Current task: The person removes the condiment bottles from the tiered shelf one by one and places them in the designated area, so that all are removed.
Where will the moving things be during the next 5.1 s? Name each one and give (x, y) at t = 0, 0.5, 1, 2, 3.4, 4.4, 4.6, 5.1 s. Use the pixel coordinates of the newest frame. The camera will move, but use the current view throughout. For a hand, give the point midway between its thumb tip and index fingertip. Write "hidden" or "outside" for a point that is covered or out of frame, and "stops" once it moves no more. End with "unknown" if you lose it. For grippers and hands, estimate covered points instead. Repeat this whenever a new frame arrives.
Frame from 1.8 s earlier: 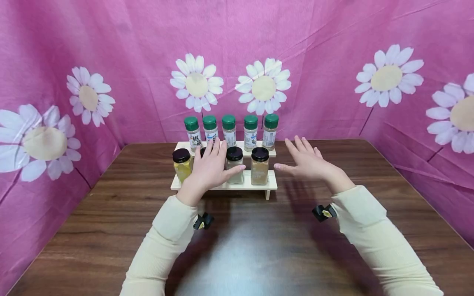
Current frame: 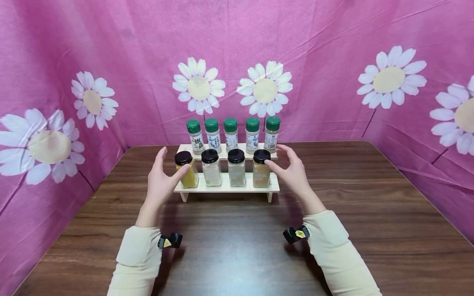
black-lidded jar of tan spice: (261, 169) (261, 169) (261, 169) (262, 168) (263, 169) (297, 170) (300, 165) (294, 157)
left hand: (179, 156) (181, 164) (185, 170) (191, 182) stops
right hand: (277, 154) (269, 160) (265, 165) (264, 168) (265, 170) (301, 170) (302, 165) (297, 158)

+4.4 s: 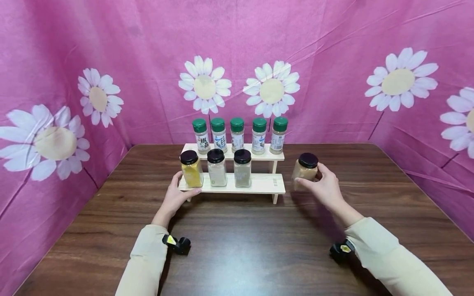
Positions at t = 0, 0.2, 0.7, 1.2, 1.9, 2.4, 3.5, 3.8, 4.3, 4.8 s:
black-lidded jar of tan spice: (304, 172) (307, 166) (301, 159) (297, 155) stops
right hand: (308, 172) (309, 167) (304, 159) (301, 156) (300, 155) (300, 155) (309, 154) (312, 155) (306, 162) (293, 167)

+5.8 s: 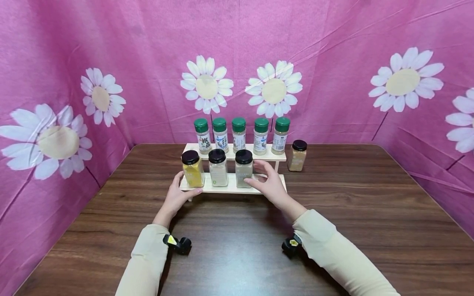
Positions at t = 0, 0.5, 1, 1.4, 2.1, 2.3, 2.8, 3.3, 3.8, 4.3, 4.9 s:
black-lidded jar of grey-green spice: (244, 169) (244, 169) (244, 169) (245, 168) (247, 170) (250, 169) (261, 170) (286, 171) (305, 178) (316, 181) (324, 174)
right hand: (255, 171) (249, 169) (247, 168) (246, 168) (249, 169) (251, 168) (264, 168) (291, 170) (310, 178) (322, 181) (329, 173)

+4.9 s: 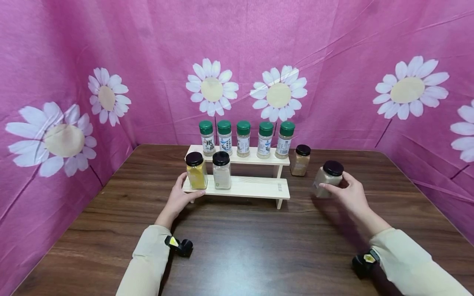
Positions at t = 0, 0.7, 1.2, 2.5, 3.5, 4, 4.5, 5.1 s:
black-lidded jar of grey-green spice: (327, 179) (330, 169) (327, 166) stops
right hand: (333, 178) (335, 167) (332, 164) (331, 161) (338, 161) (346, 165) (345, 170) (335, 176)

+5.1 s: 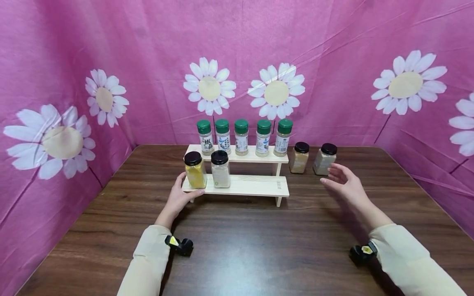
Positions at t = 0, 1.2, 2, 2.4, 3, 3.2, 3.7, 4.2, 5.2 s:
right hand: (333, 173) (287, 174) (278, 173) (267, 174) (244, 175) (239, 174) (228, 172) (224, 172) (223, 170)

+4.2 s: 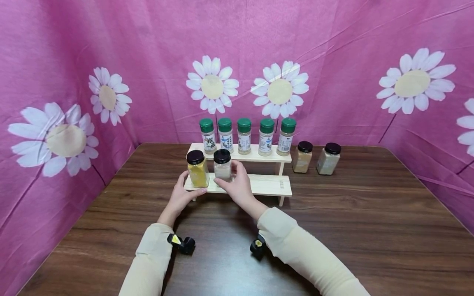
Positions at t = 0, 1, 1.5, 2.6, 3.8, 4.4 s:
black-lidded jar of off-white powder: (223, 168) (224, 168) (230, 171) (270, 179) (327, 180) (350, 176)
right hand: (226, 171) (226, 169) (231, 171) (272, 179) (332, 183) (354, 178)

